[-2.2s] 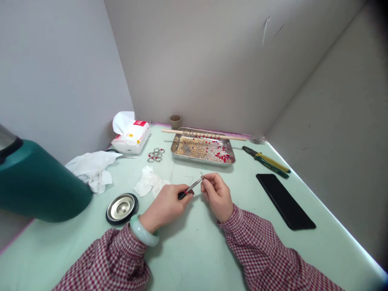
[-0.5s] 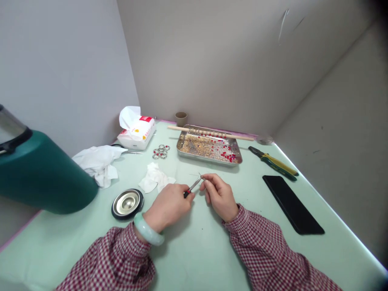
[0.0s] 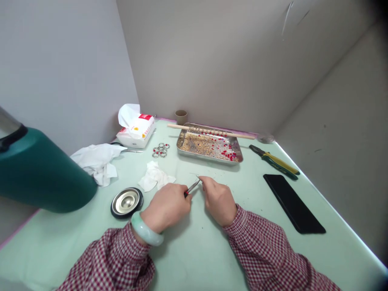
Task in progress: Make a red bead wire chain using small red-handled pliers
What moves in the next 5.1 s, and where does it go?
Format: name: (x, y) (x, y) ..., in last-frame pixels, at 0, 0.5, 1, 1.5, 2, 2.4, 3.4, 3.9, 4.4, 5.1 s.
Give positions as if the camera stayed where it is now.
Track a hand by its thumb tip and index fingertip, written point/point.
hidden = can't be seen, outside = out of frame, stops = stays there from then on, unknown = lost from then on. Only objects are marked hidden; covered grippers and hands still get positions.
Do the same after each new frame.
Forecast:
left hand: (190, 195)/(186, 202) (195, 191)/(189, 200) stops
right hand: (207, 188)/(197, 179) (206, 178)/(203, 176) stops

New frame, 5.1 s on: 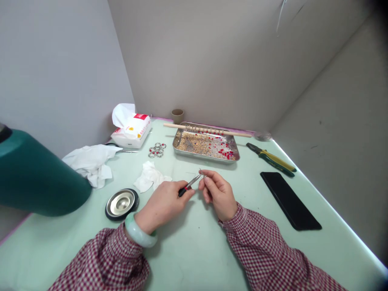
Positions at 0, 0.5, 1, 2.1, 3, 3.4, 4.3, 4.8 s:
left hand: (194, 191)/(186, 200) (189, 192)/(185, 201) (184, 193)/(181, 200) (191, 191)/(187, 199) (194, 189)/(184, 202) (193, 191)/(185, 202) stops
right hand: (205, 177)/(200, 173) (203, 182)/(197, 177) (200, 181)/(195, 179) (201, 178)/(197, 173) (204, 177)/(198, 178) (206, 176)/(201, 178) stops

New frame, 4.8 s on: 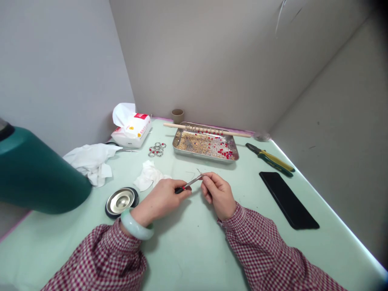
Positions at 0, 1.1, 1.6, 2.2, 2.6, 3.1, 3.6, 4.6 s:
left hand: (191, 191)/(189, 197) (186, 191)/(183, 198) (189, 192)/(185, 200) (188, 192)/(183, 199) (187, 192)/(186, 195) (186, 193)/(186, 195) (184, 195)/(186, 195) (179, 191)/(184, 192)

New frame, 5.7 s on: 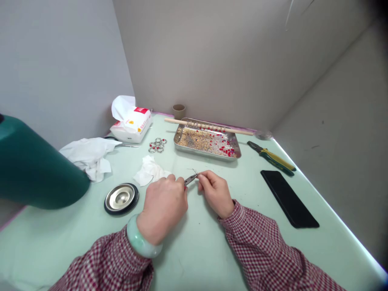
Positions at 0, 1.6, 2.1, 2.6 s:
small black and red pliers: (186, 182) (184, 194) stops
wire piece with red bead: (198, 175) (207, 169) (206, 171) (204, 171)
right hand: (200, 176)/(197, 181) (211, 170)/(204, 170) (209, 172)/(203, 173) (208, 174)/(203, 173)

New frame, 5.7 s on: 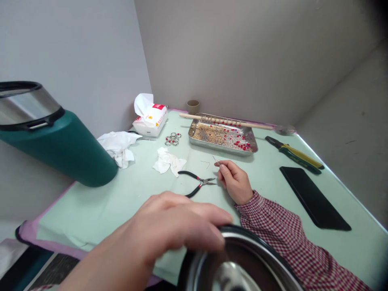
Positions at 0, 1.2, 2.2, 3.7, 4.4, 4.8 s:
wire piece with red bead: (218, 164) (217, 164) (215, 167) (219, 170) stops
round steel and black thermos lid: (239, 268) (138, 185) stops
left hand: (173, 258)/(178, 212) (188, 191)/(187, 173) (209, 161)/(207, 165) (217, 176)/(219, 184) (216, 169)/(212, 187) (216, 174)/(210, 186)
right hand: (221, 166)/(215, 166) (221, 165)/(216, 166) (221, 168)/(215, 165) (224, 162)/(218, 171) stops

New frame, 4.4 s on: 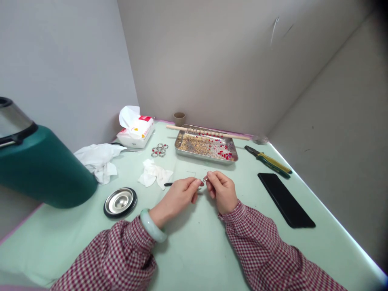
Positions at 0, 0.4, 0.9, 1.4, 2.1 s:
left hand: (200, 180)/(197, 198) (200, 185)/(195, 197) (199, 182)/(199, 200) (200, 188)/(196, 199) (150, 193)/(141, 204)

